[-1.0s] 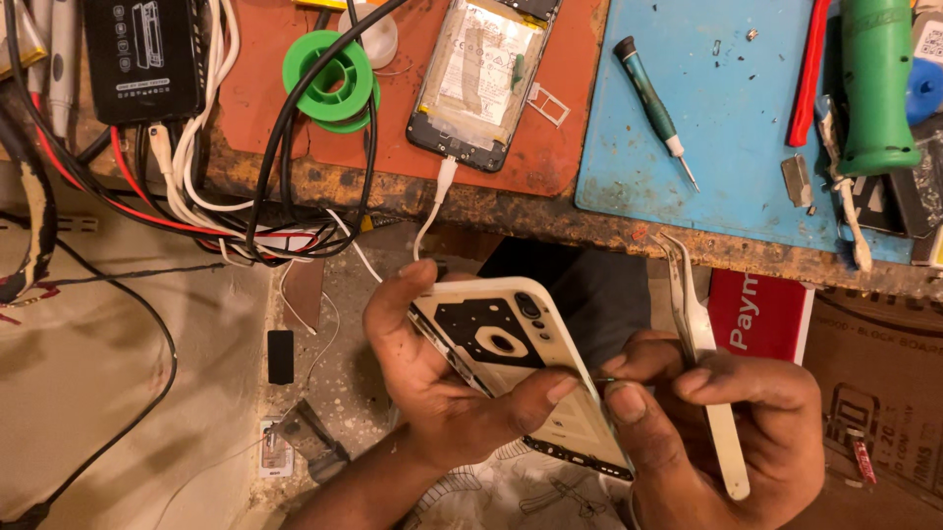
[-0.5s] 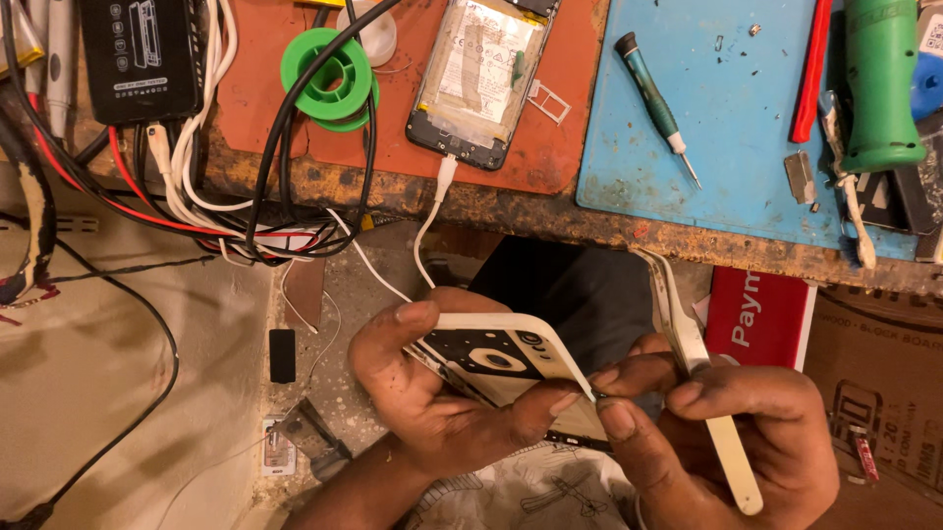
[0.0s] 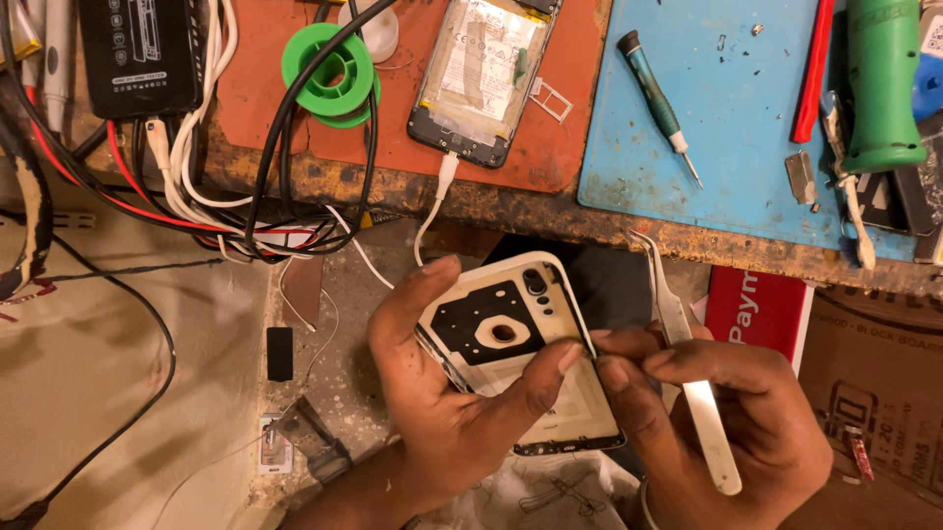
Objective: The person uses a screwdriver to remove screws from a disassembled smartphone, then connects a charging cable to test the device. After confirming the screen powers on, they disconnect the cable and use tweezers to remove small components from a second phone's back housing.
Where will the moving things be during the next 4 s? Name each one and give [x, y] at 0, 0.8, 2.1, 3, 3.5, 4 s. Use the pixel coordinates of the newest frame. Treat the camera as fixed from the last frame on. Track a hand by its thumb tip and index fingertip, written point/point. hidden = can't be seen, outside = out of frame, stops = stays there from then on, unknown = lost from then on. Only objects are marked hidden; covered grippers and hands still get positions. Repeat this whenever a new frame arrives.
white phone back housing: [519, 353] [521, 349] [521, 319] [524, 310] [528, 315] [560, 314]
curved metal tweezers: [687, 361] [689, 339] [684, 325] [667, 329] [676, 326] [687, 302]
left hand: [558, 359]/[451, 277] [561, 342]/[422, 249] [580, 314]/[564, 290] [567, 302]/[561, 266] [575, 299]/[570, 264] [584, 331]/[601, 303]
right hand: [627, 369]/[665, 360] [630, 340]/[670, 350] [620, 313]/[678, 325] [600, 302]/[644, 332] [603, 303]/[648, 331] [612, 285]/[667, 291]

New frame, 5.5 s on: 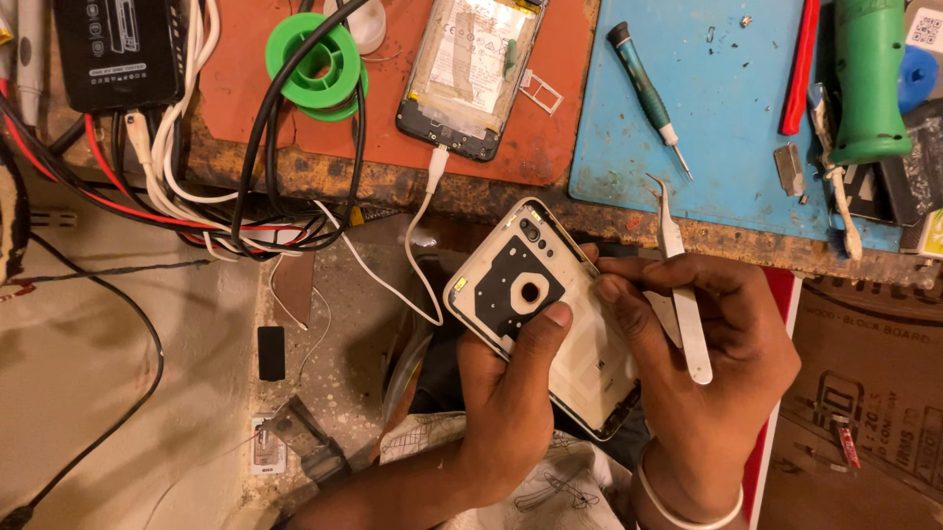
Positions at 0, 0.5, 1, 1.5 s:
white phone back housing: [548, 317] [533, 356] [497, 421] [490, 456]
curved metal tweezers: [679, 280] [676, 347] [602, 436] [601, 475]
left hand: [558, 312]/[568, 273] [540, 355]/[505, 278] [508, 431]/[497, 395] [497, 478]/[493, 451]
right hand: [621, 286]/[662, 271] [611, 346]/[655, 339] [560, 453]/[579, 440] [567, 482]/[566, 483]

